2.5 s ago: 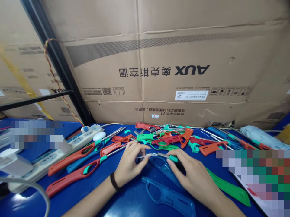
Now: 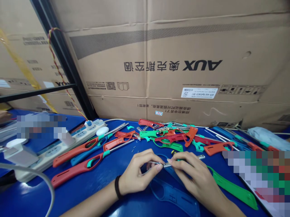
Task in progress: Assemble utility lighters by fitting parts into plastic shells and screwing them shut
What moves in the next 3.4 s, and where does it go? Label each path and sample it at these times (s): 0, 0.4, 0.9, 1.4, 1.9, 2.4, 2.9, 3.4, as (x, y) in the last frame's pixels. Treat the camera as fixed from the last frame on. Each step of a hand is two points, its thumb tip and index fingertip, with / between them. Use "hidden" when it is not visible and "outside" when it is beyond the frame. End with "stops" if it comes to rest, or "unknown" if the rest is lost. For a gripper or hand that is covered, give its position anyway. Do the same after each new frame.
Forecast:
metal nozzle tube with green collar and wired igniter: (174, 162) (174, 162) (173, 163) (171, 165) (183, 160) (196, 159) (192, 158) (199, 162)
blue lighter shell half: (174, 197) (174, 197) (174, 197) (174, 197) (174, 197) (175, 198) (168, 190) (162, 206)
left hand: (162, 166)/(164, 167) (165, 166)/(163, 172) (164, 165)/(161, 171) (163, 169)/(159, 174) (148, 147)/(158, 156) (167, 214)/(171, 186) (161, 202)/(164, 182) (154, 184)/(169, 204)
right hand: (176, 165)/(169, 166) (176, 165)/(170, 166) (176, 166)/(169, 166) (175, 170)/(168, 167) (177, 160)/(173, 155) (184, 154)/(182, 151) (182, 155)/(178, 150) (186, 160)/(183, 161)

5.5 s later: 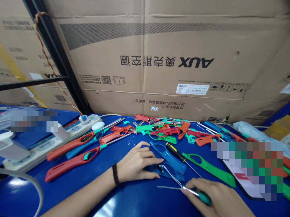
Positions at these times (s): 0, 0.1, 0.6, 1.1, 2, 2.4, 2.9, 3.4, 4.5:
metal nozzle tube with green collar and wired igniter: (203, 197) (202, 193) (202, 186) (203, 190) (193, 194) (193, 196) (190, 187) (195, 178) (190, 177)
left hand: (161, 179)/(165, 161) (161, 178)/(165, 162) (159, 164)/(162, 156) (159, 162)/(162, 159) (159, 166)/(164, 165) (158, 164)/(166, 163) (157, 165)/(167, 163) (160, 164)/(166, 163) (160, 165)/(163, 167)
right hand: (187, 186)/(187, 194) (187, 183)/(187, 191) (184, 176)/(183, 181) (185, 182)/(184, 183) (186, 188)/(176, 182) (187, 191)/(176, 184) (192, 185)/(180, 179) (186, 171)/(184, 172) (187, 169)/(183, 172)

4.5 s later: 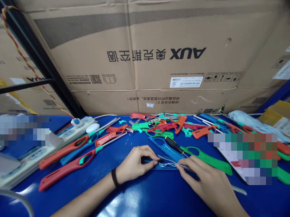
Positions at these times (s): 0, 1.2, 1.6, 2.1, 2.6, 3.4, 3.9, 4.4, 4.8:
metal nozzle tube with green collar and wired igniter: (188, 171) (192, 175) (195, 180) (188, 173) (173, 168) (175, 166) (176, 167) (193, 182) (188, 178)
left hand: (158, 162)/(161, 163) (160, 170)/(161, 167) (159, 174)/(165, 164) (159, 170)/(163, 165) (158, 171)/(163, 164) (158, 172)/(162, 168) (159, 171)/(161, 169) (158, 171)/(160, 172) (159, 173)/(159, 173)
right hand: (184, 164)/(181, 166) (188, 170)/(184, 170) (184, 174)/(182, 176) (183, 170)/(178, 169) (167, 167)/(167, 165) (170, 166)/(168, 169) (172, 169)/(166, 171) (182, 179)/(180, 173) (184, 177)/(177, 173)

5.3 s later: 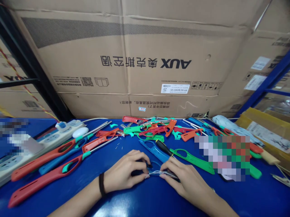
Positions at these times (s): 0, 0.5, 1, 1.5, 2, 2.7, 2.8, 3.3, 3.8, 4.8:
metal nozzle tube with green collar and wired igniter: (171, 174) (170, 176) (169, 175) (170, 175) (169, 172) (167, 172) (167, 172) (181, 179) (181, 177) (180, 176)
right hand: (164, 176)/(161, 174) (165, 174)/(159, 176) (166, 175)/(159, 176) (163, 174)/(159, 176) (163, 173)/(161, 175) (166, 176)/(159, 179) (166, 178)/(160, 180) (174, 180)/(170, 177) (175, 178)/(169, 177) (179, 180)/(166, 174)

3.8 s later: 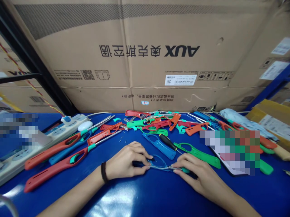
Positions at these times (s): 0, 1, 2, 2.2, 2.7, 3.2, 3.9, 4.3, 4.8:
metal nozzle tube with green collar and wired igniter: (185, 171) (183, 169) (165, 166) (164, 166) (164, 164) (165, 163) (200, 170) stops
blue lighter shell half: (155, 163) (154, 164) (147, 165) (146, 164) (145, 164) (145, 164) (147, 166) stops
small dark lighter fuel tank: hidden hidden hidden hidden hidden (121, 130) (144, 155) (145, 157) (146, 158)
left hand: (149, 169)/(152, 170) (149, 170)/(150, 171) (136, 142)/(141, 145) (126, 128)/(129, 129) (120, 127)/(124, 127) (123, 132)/(127, 127) (146, 153)/(151, 149) (147, 154)/(153, 150) (147, 155)/(153, 151)
right hand: (178, 171)/(173, 170) (183, 173)/(169, 167) (153, 167)/(154, 162) (155, 165)/(157, 164) (155, 160)/(156, 163) (155, 162)/(152, 164) (157, 155)/(155, 157) stops

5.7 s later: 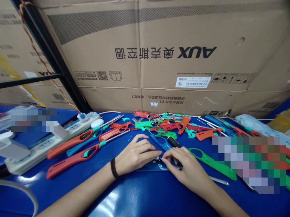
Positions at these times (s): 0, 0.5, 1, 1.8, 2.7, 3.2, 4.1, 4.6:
small dark lighter fuel tank: (155, 160) (155, 160) (155, 160) (155, 160) (157, 160) (158, 162) (147, 164) (146, 159)
left hand: (157, 156)/(162, 154) (156, 156)/(162, 154) (156, 157)/(161, 153) (157, 158)/(162, 154) (159, 159)/(163, 154) (159, 161)/(165, 157) (153, 170)/(157, 165) (154, 164)/(157, 160)
right hand: (165, 159)/(164, 162) (165, 159)/(164, 161) (166, 160)/(164, 161) (165, 159)/(163, 161) (166, 159)/(164, 161) (165, 160)/(163, 163) (163, 166)/(160, 168) (162, 166)/(156, 165)

